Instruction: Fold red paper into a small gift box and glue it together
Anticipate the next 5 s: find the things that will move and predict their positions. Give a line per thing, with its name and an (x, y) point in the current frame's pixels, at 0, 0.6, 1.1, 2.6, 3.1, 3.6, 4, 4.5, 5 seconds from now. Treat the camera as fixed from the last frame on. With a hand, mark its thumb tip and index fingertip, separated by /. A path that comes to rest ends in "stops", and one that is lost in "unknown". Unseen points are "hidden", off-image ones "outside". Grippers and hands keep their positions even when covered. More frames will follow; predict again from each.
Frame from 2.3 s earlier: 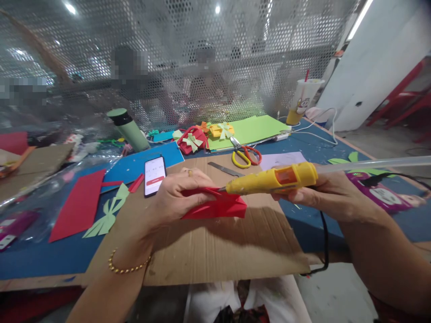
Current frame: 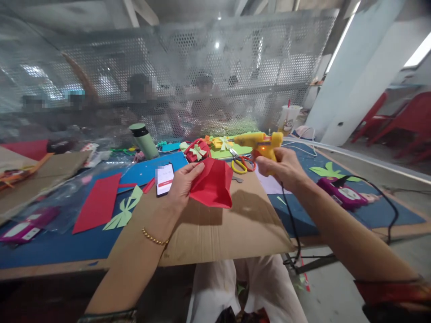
folded red paper box: (212, 183) (226, 189) (224, 195) (224, 194) (224, 195) (224, 196) (224, 197) (222, 196) (216, 194)
yellow hot glue gun: (261, 144) (250, 154) (244, 161) (271, 165) (265, 170) (266, 170) (265, 171) (269, 172) (276, 152)
left hand: (209, 163)/(203, 165) (221, 174)/(216, 170) (220, 179)/(218, 169) (228, 185)/(223, 181) (228, 186)/(225, 183) (226, 187)/(226, 184) (225, 186)/(226, 185) (221, 183)/(223, 185) (217, 178)/(215, 178)
right hand: (253, 158)/(255, 160) (234, 175)/(240, 168) (229, 180)/(234, 177) (268, 179)/(270, 177) (263, 185)/(261, 187) (261, 187)/(260, 185) (260, 188)/(261, 186) (265, 187)/(259, 186) (270, 163)/(274, 158)

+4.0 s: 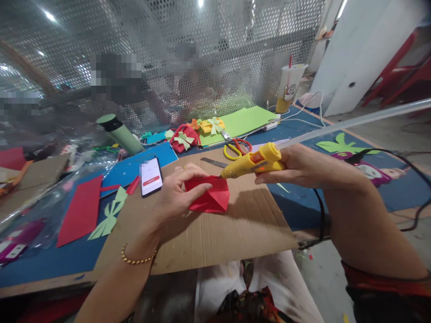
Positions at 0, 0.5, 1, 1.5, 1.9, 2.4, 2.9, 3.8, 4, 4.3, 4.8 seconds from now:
folded red paper box: (210, 195) (208, 194) (201, 192) (196, 193) (198, 196) (201, 201) (199, 201) (203, 206) (201, 201) (206, 198) (204, 202)
yellow hot glue gun: (257, 161) (262, 161) (273, 130) (280, 156) stops
left hand: (211, 182)/(213, 180) (205, 178)/(209, 181) (200, 173)/(198, 173) (194, 170)/(194, 170) (197, 173)/(198, 174) (201, 176)/(202, 178) (199, 175)/(200, 176) (205, 180)/(203, 182) (200, 176)/(199, 177) (201, 178)/(202, 173) (201, 173)/(202, 176)
right hand: (251, 183)/(253, 179) (256, 182)/(251, 178) (267, 144)/(271, 138) (277, 156)/(282, 145) (203, 177)/(208, 176) (204, 176)/(209, 178) (202, 170)/(213, 176) (201, 176)/(215, 183) (202, 178)/(216, 183) (204, 180)/(216, 185) (205, 177)/(207, 180)

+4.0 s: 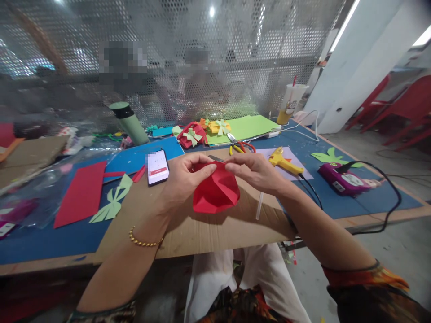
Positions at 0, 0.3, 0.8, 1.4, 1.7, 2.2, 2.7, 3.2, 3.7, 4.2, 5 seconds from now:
folded red paper box: (215, 189) (220, 187) (218, 190) (220, 175) (220, 178) (220, 205) (221, 207) (220, 206) (222, 205) (217, 203) (220, 207)
left hand: (218, 166)/(215, 167) (218, 167)/(217, 164) (221, 162)/(218, 166) (217, 159)/(214, 159) (217, 165)/(212, 165) (211, 193)/(207, 194) (212, 192)/(212, 188) (204, 196)/(207, 200) (206, 199)/(204, 201) (207, 200)/(201, 202) (202, 200)/(202, 202)
right hand: (221, 167)/(227, 176) (221, 170)/(227, 177) (220, 168)/(220, 172) (228, 157)/(231, 163) (223, 162)/(231, 169) (224, 188)/(233, 193) (228, 191)/(227, 188) (229, 189)/(232, 197) (227, 180)/(227, 189) (221, 193)/(231, 200) (216, 185)/(223, 194)

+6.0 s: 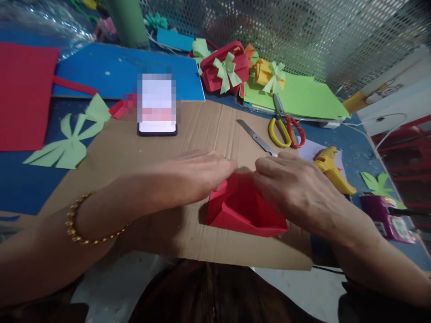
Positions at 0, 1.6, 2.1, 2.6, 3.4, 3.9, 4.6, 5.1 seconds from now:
folded red paper box: (244, 206) hidden hidden (243, 205) (239, 201) (239, 202) (236, 201) (230, 200)
yellow hot glue gun: (331, 168) (331, 168) (331, 168) (333, 154) (313, 166) (288, 180) (282, 173) (284, 172)
right hand: (255, 178)/(257, 192) (282, 162)/(265, 168) unknown

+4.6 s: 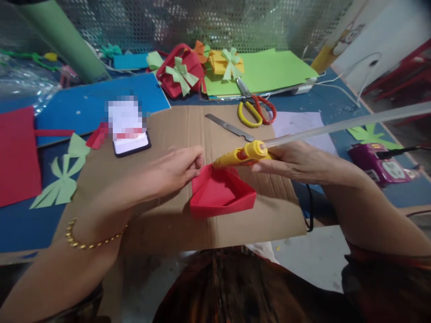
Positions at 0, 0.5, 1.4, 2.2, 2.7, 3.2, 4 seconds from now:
folded red paper box: (221, 191) (216, 191) (216, 190) (217, 190) (219, 190) (226, 190) (233, 193)
yellow hot glue gun: (244, 154) (236, 154) (236, 151) (259, 134) (265, 136) (262, 129) (239, 143)
left hand: (200, 169)/(195, 173) (197, 168)/(194, 170) (197, 169)/(195, 170) (200, 170)/(199, 174) (206, 169)/(219, 170) (191, 177)/(207, 171) (209, 185)/(198, 184)
right hand: (244, 166)/(257, 173) (246, 163)/(255, 169) (242, 161)/(249, 165) (279, 145)/(267, 157) (285, 146)/(268, 158) (264, 139)/(262, 148) (238, 156)/(244, 161)

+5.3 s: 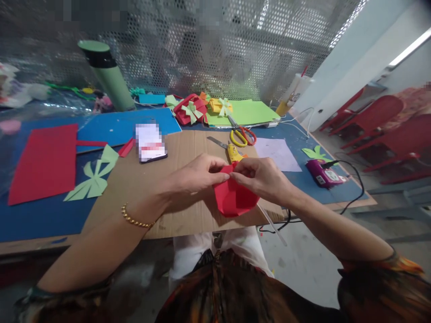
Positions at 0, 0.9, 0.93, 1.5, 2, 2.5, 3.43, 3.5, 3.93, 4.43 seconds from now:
folded red paper box: (236, 193) (233, 191) (233, 191) (230, 189) (226, 187) (224, 183) (224, 178) (222, 176) (218, 174) (242, 221)
left hand: (235, 178)/(231, 184) (232, 179)/(235, 181) (231, 179)/(235, 181) (235, 177)/(224, 181) (234, 167)/(222, 175) (228, 163)/(220, 173) (237, 151)/(227, 157) (233, 146)/(222, 150) (233, 157)/(221, 133) (241, 177)/(242, 179)
right hand: (231, 174)/(236, 180) (233, 170)/(234, 175) (233, 170)/(234, 175) (229, 169)/(239, 172) (243, 148)/(236, 155) (227, 161)/(234, 168) (232, 157)/(237, 166) (233, 156)/(238, 165) (233, 155)/(235, 165) (234, 185)/(230, 185)

